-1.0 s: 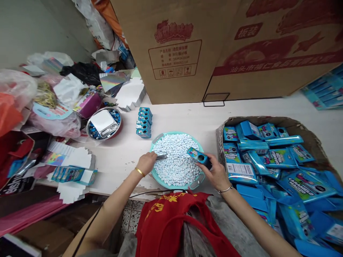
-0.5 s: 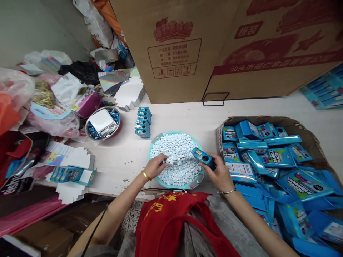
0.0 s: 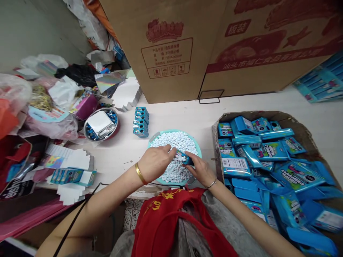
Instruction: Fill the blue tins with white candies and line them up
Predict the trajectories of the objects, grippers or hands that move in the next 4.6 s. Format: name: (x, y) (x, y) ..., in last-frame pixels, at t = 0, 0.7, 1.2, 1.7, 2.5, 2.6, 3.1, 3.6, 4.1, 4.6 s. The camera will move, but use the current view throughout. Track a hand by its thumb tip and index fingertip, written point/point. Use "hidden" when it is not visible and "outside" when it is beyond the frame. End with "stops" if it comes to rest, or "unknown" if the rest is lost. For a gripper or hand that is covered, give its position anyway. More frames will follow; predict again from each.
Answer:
metal scoop: (176, 153) (172, 158) (170, 158) (175, 155) (171, 160) (171, 159) (179, 158) (183, 158) (131, 133) (138, 137)
blue candy tin: (184, 157) (197, 153) (189, 156) (185, 158) (198, 155) (197, 156) (185, 159) (184, 163) (137, 136) (138, 139)
blue candy tin: (236, 166) (236, 166) (236, 166) (236, 166) (236, 166) (236, 166) (236, 166) (236, 166) (233, 158) (226, 161)
left hand: (167, 157)/(174, 154) (170, 163)/(173, 160) (165, 162)/(166, 158) (164, 157)/(165, 158) (167, 163)/(167, 159) (165, 162)/(167, 158) (168, 160)/(168, 163) (176, 165)/(177, 160) (134, 141)/(131, 137) (134, 142)/(134, 138)
right hand: (185, 165)/(184, 153) (197, 160)/(202, 152) (189, 164)/(191, 152) (185, 165)/(185, 153) (197, 162)/(202, 152) (195, 163)/(198, 152) (184, 167)/(185, 154) (191, 168)/(193, 154) (230, 167)/(229, 149) (224, 160)/(234, 144)

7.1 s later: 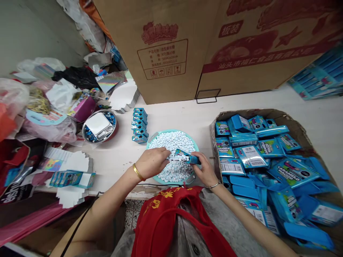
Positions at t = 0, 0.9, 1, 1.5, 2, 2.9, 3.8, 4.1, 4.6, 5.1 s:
metal scoop: (176, 157) (169, 155) (167, 156) (171, 154) (172, 151) (167, 159) (157, 153) (168, 156) (170, 160) (176, 156)
blue candy tin: (188, 157) (182, 152) (185, 152) (189, 154) (188, 156) (197, 153) (190, 154) (199, 151) (197, 153) (185, 158)
left hand: (169, 161)/(170, 159) (169, 158)/(170, 155) (169, 159)/(169, 155) (165, 159)/(166, 155) (160, 155)/(160, 155) (164, 162)/(166, 158) (152, 157)/(153, 157) (166, 160)/(167, 160) (165, 162)/(165, 158) (166, 158)/(169, 156)
right hand: (194, 164)/(191, 155) (183, 157)/(185, 151) (186, 158)/(187, 152) (194, 160)/(192, 153) (191, 161)/(190, 153) (199, 160)/(200, 153) (194, 160)/(194, 153) (200, 158)/(202, 151) (199, 160)/(201, 153) (192, 164)/(189, 156)

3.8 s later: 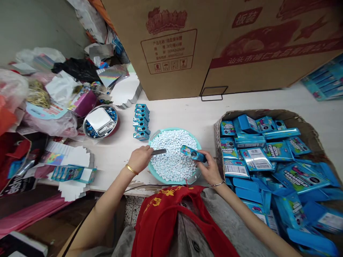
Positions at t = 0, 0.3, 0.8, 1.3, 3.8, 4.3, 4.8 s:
metal scoop: (158, 152) (169, 154) (171, 159) (179, 156) (95, 130) (74, 146) (104, 164)
blue candy tin: (192, 153) (202, 151) (200, 153) (187, 157) (121, 163) stops
small white digital scale: (100, 121) (100, 121) (100, 121) hidden (98, 128) (84, 137) (111, 159)
left hand: (153, 156)/(154, 156) (167, 159)/(168, 158) (167, 161)/(167, 157) (168, 159)/(172, 156) (100, 136)/(99, 136) (83, 150)/(81, 149) (107, 170)/(106, 168)
right hand: (197, 160)/(197, 153) (203, 158)/(206, 151) (202, 160)/(204, 153) (194, 164)/(192, 156) unknown

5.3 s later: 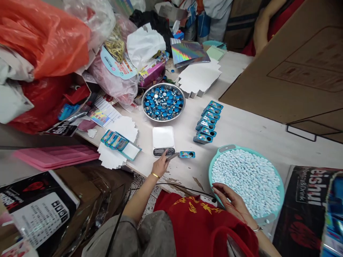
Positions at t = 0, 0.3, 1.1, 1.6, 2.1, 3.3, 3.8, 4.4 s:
metal scoop: (172, 157) (174, 154) (153, 162) (154, 164) (154, 164) (154, 164) (155, 163) (165, 131)
blue candy tin: (186, 155) (186, 155) (186, 156) (186, 156) (185, 156) (164, 136) (164, 136) (161, 136)
left hand: (169, 162)/(170, 155) (170, 160)/(168, 150) (154, 169)/(149, 163) (155, 170)/(149, 163) (155, 170)/(150, 163) (155, 170)/(149, 163) (154, 169)/(149, 162) (162, 140)/(161, 130)
right hand: (214, 191)/(212, 187) (215, 189)/(212, 186) (191, 160)/(190, 147) (190, 159)/(188, 151) (189, 158)/(187, 154) (187, 155)/(186, 149) (192, 175)/(190, 172) (194, 173)/(191, 169)

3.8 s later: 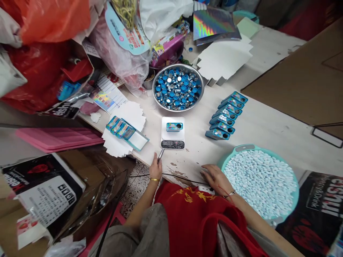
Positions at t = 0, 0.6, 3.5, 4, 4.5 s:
metal scoop: (161, 154) (178, 121) hidden (284, 213) (256, 212)
blue candy tin: (174, 126) (171, 126) (231, 131) stops
left hand: (160, 160)/(155, 152) (173, 132)/(173, 120) unknown
right hand: (203, 171)/(200, 168) (207, 170)/(203, 166) (271, 219)/(272, 207) (271, 225)/(268, 212) (273, 224)/(269, 217)

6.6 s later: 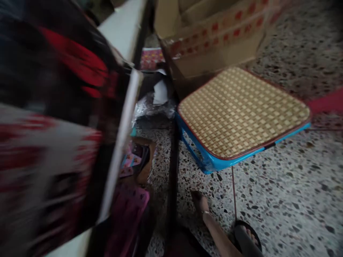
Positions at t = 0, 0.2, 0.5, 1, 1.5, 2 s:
right hand: (192, 193)/(189, 194) (187, 236)/(183, 231) outside (66, 251)/(82, 217) (63, 247)/(78, 214) unknown

